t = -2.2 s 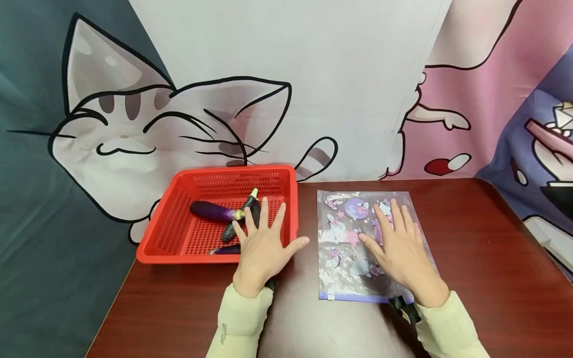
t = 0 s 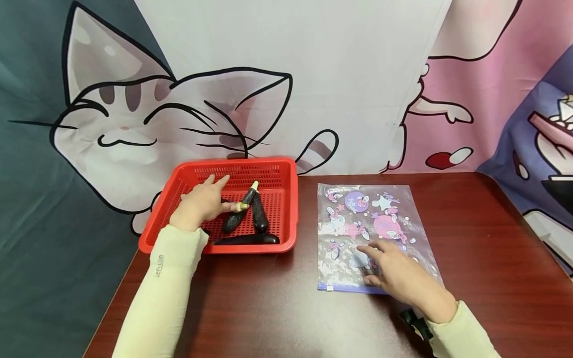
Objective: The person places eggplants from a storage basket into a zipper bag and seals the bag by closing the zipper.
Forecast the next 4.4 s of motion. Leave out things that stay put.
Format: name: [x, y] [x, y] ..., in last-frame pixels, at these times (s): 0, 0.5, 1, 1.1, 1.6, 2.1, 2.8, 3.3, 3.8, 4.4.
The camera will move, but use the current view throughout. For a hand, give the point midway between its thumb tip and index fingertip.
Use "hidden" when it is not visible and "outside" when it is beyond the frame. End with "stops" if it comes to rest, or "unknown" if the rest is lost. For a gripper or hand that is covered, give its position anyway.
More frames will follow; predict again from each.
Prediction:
left hand: [230, 191] [212, 193] [203, 193] [202, 195] [201, 201] [198, 207] [197, 206] [194, 203] [195, 202] [201, 200]
right hand: [360, 266] [362, 274] [364, 283] [364, 284] [367, 290] [370, 293] [370, 292] [370, 286] [372, 276] [368, 272]

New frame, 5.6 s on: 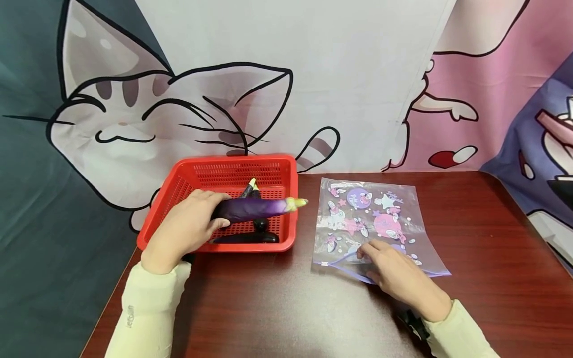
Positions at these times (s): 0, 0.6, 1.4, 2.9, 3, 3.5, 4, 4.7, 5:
large purple eggplant: [251, 208] [278, 225] [304, 249] [320, 262] [321, 261] [322, 259] [327, 260] [337, 254] [339, 254]
left hand: [226, 212] [253, 227] [277, 251] [303, 264] [304, 264] [311, 266] [307, 264] [319, 261] [319, 260]
right hand: [364, 268] [363, 265] [364, 261] [363, 261] [363, 259] [364, 255] [362, 251] stops

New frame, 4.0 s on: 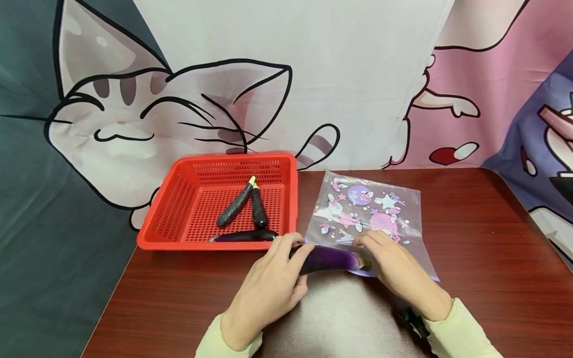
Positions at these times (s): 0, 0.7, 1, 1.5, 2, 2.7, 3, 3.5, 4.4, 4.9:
large purple eggplant: [327, 259] [337, 252] [339, 252] [344, 253] [352, 253] [361, 254] [365, 252] [370, 249] [374, 242] [376, 241]
clear zipper bag with cartoon print: [370, 226] [368, 225] [366, 225] [364, 226] [362, 227] [362, 227] stops
left hand: [307, 263] [320, 259] [320, 258] [325, 261] [332, 263] [346, 266] [350, 265] [356, 263] [357, 251] [358, 262]

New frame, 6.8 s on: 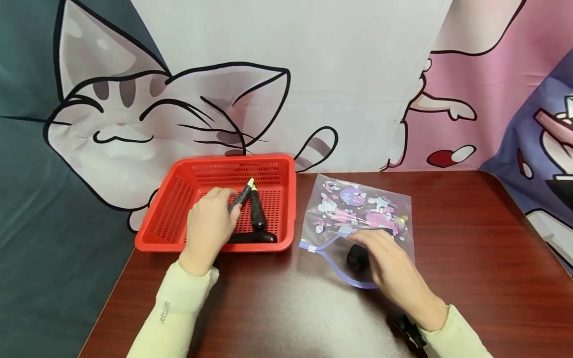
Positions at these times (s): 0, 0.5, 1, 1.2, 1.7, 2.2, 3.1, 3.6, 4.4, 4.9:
slender dark eggplant with pale stem: [236, 205] [236, 205] [236, 205] [236, 205] [236, 205] [236, 205] [236, 201] [235, 201] [226, 197] [225, 192]
left hand: [235, 199] [224, 191] [221, 189] [220, 187] [223, 189] [227, 204] [222, 217] [221, 216] [211, 213] [208, 211]

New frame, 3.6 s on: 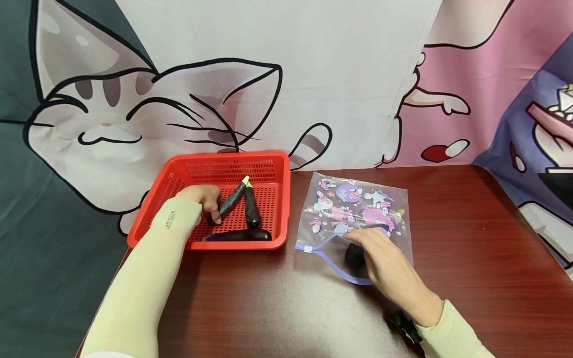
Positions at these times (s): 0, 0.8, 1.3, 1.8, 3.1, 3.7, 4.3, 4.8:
slender dark eggplant with pale stem: [228, 203] [219, 198] [217, 193] [224, 192] [257, 231] [281, 256] [298, 274] [308, 276]
left hand: [215, 217] [204, 214] [201, 212] [206, 214] [237, 253] [257, 275] [274, 295] [282, 300]

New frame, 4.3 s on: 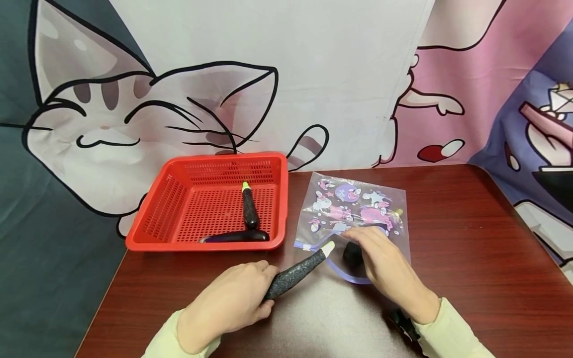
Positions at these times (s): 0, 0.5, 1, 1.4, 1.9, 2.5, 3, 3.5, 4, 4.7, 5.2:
slender dark eggplant with pale stem: [295, 273] [306, 275] [317, 269] [323, 265] [329, 252] [335, 243] [342, 240] [343, 237] [344, 236] stops
left hand: [272, 294] [280, 300] [296, 300] [306, 297] [318, 286] [324, 274] [327, 269] [324, 265] [328, 255] [334, 251] [335, 250]

